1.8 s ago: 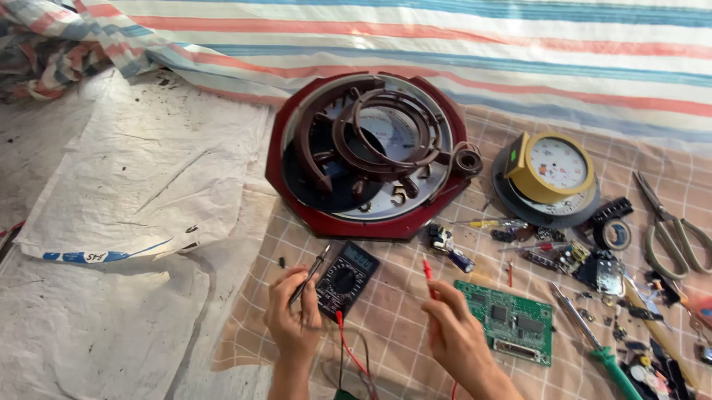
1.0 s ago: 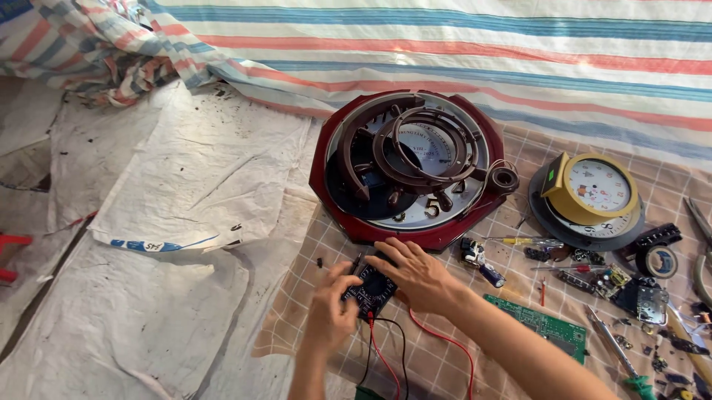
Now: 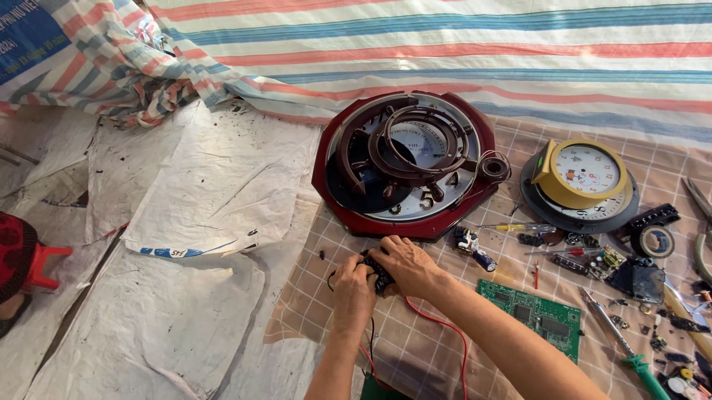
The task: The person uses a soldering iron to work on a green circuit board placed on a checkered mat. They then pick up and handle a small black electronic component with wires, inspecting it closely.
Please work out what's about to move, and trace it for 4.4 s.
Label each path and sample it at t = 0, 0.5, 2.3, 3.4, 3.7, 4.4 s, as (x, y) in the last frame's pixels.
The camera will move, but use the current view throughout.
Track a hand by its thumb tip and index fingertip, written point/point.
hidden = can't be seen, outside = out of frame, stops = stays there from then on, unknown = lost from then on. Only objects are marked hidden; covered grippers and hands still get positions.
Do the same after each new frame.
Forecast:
green-handled soldering iron: (633, 360) (633, 360) (597, 392) outside outside outside
left hand: (374, 276)/(371, 273) (371, 278)/(370, 269) (599, 345)/(605, 362) (497, 336)/(488, 281) (495, 337)/(493, 285) unknown
right hand: (386, 293)/(371, 253) (398, 284)/(387, 241) unknown

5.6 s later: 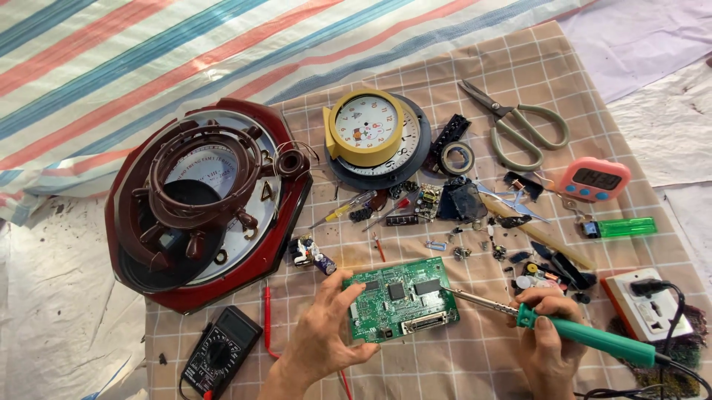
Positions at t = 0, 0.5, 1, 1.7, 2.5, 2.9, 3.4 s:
green-handled soldering iron: (531, 318) (535, 318) (531, 319) (539, 331) (544, 336) (546, 334) (559, 342)
green circuit board: (399, 299) (403, 292) (407, 293) (412, 313) (421, 325) (433, 322) (424, 318)
left hand: (374, 342)/(358, 287) (369, 327)/(368, 285) (393, 330)/(378, 269) (396, 345)/(388, 293) (436, 277)/(439, 280) (434, 334)/(440, 268) (415, 355)/(429, 294)
right hand: (540, 316)/(539, 314) (545, 317)/(543, 314) (541, 318)/(540, 313) (551, 330)/(546, 323) (555, 334)/(548, 324) (555, 330)/(550, 321) (572, 340)/(568, 330)

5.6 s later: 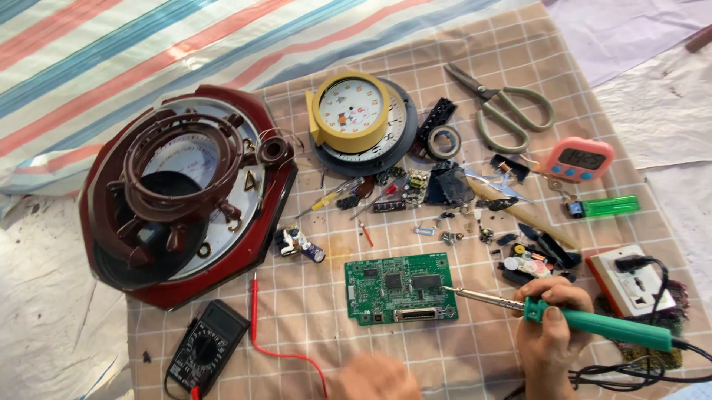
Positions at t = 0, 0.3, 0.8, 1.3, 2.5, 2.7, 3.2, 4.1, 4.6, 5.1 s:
green-handled soldering iron: (537, 310) (534, 309) (534, 306) (525, 306) (531, 314) (512, 322) (503, 317) (519, 320) (527, 324) (525, 325)
left hand: (411, 379)/(402, 350) (384, 335)/(364, 275) (358, 296)/(360, 274) (371, 306)/(362, 274) (379, 323)/(361, 276) (379, 322)/(361, 276) (377, 324)/(356, 272) stops
right hand: (550, 309)/(550, 300) (544, 303)/(543, 301) (546, 300)/(539, 296) (540, 311)/(528, 299) (547, 323)/(536, 308) (526, 328)/(517, 314) (517, 325)/(508, 311) (534, 320)/(525, 311) (543, 322)/(534, 315) (540, 326)/(533, 317)

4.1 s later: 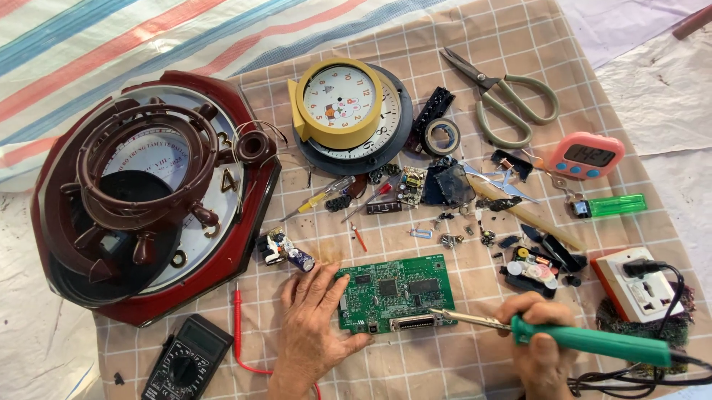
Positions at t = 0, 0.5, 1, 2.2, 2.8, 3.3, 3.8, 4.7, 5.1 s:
green-handled soldering iron: (526, 330) (535, 334) (532, 335) (498, 330) (494, 332) (485, 334) (481, 336) (482, 334) (473, 334)
right hand: (544, 332)/(532, 320) (553, 333)/(541, 323) (551, 338)/(540, 325) (511, 341)/(500, 324) (505, 343)/(498, 328) (497, 347)/(491, 330) (488, 350)/(481, 338) (490, 347)/(484, 334) (481, 346)/(472, 336)

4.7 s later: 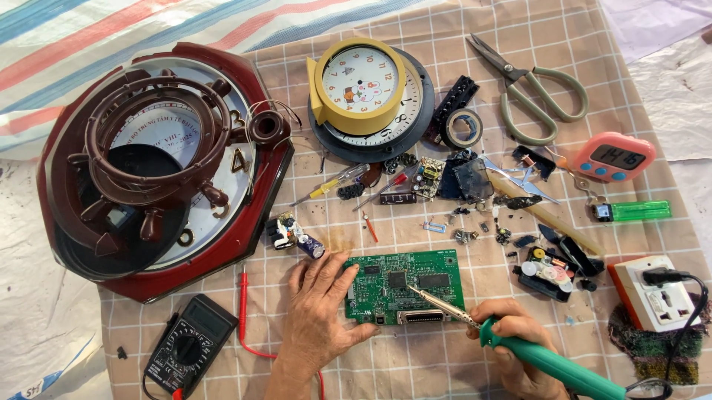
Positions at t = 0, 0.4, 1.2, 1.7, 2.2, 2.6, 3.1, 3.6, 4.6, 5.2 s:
green-handled soldering iron: (494, 333) (485, 333) (500, 335) (496, 334) (498, 333) (496, 333) (495, 331) (495, 328) (497, 330) (535, 340)
right hand: (503, 347)/(496, 334) (493, 346)/(484, 335) (510, 347)/(506, 336) (506, 345)/(501, 335) (507, 344)/(500, 332) (505, 342)/(499, 331) (502, 341)/(495, 328) (502, 337)/(497, 323) (501, 337)/(494, 326) (550, 345)/(538, 332)

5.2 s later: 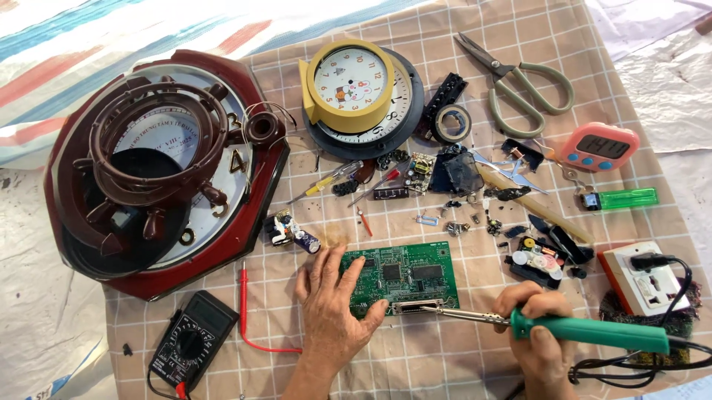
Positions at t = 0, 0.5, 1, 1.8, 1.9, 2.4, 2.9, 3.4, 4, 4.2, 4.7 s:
green-handled soldering iron: (524, 324) (513, 317) (520, 320) (466, 306) (470, 302) (470, 304) (471, 308) (468, 314) (471, 318) (469, 315) (465, 315)
left hand: (384, 302)/(363, 261) (382, 330)/(358, 259) (373, 321)/(345, 258) (370, 317)/(345, 262) stops
right hand: (538, 328)/(527, 317) (524, 317)/(514, 307) (531, 322)/(523, 305) (489, 318)/(469, 302) (503, 311)/(492, 293) (500, 315)/(495, 305) (501, 319)/(494, 312) (496, 334)/(492, 329) (497, 333)/(494, 329) (496, 330)/(492, 326) (489, 330)/(486, 324)

